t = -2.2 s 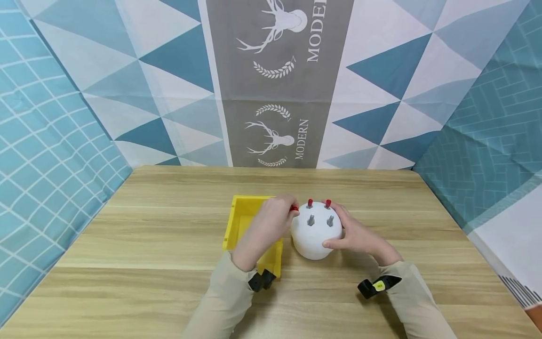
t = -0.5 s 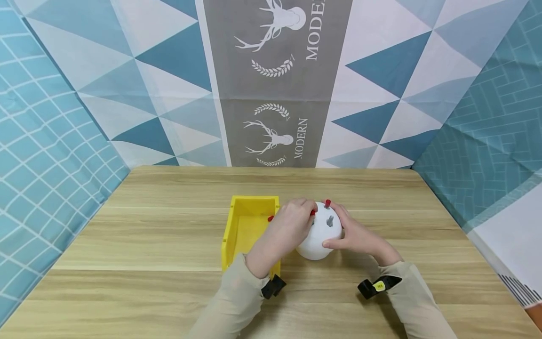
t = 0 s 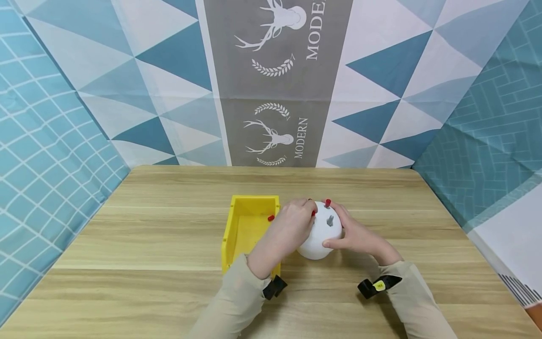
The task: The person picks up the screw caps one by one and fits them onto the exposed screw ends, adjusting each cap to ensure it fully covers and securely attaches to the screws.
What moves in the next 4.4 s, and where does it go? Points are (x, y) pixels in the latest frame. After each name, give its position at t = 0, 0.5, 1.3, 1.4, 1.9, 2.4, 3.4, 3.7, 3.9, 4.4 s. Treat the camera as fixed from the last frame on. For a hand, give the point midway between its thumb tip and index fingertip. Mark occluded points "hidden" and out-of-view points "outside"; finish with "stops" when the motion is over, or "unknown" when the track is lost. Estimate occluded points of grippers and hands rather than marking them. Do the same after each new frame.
left hand: (312, 216) (311, 218) (310, 221) (310, 222) (309, 227) (283, 206) (265, 218) (263, 224) stops

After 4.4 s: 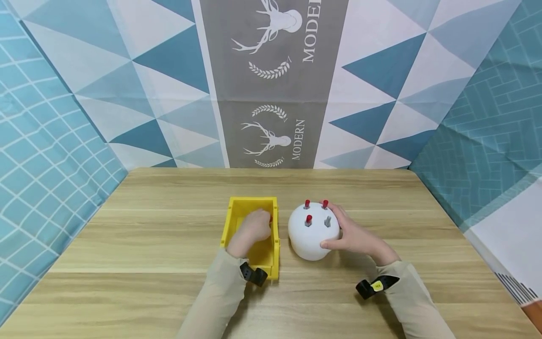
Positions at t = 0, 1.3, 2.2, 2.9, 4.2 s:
red screw cap: hidden hidden (266, 219) (271, 207) (315, 213)
left hand: (263, 228) (264, 229) (258, 223) (267, 215) (310, 213)

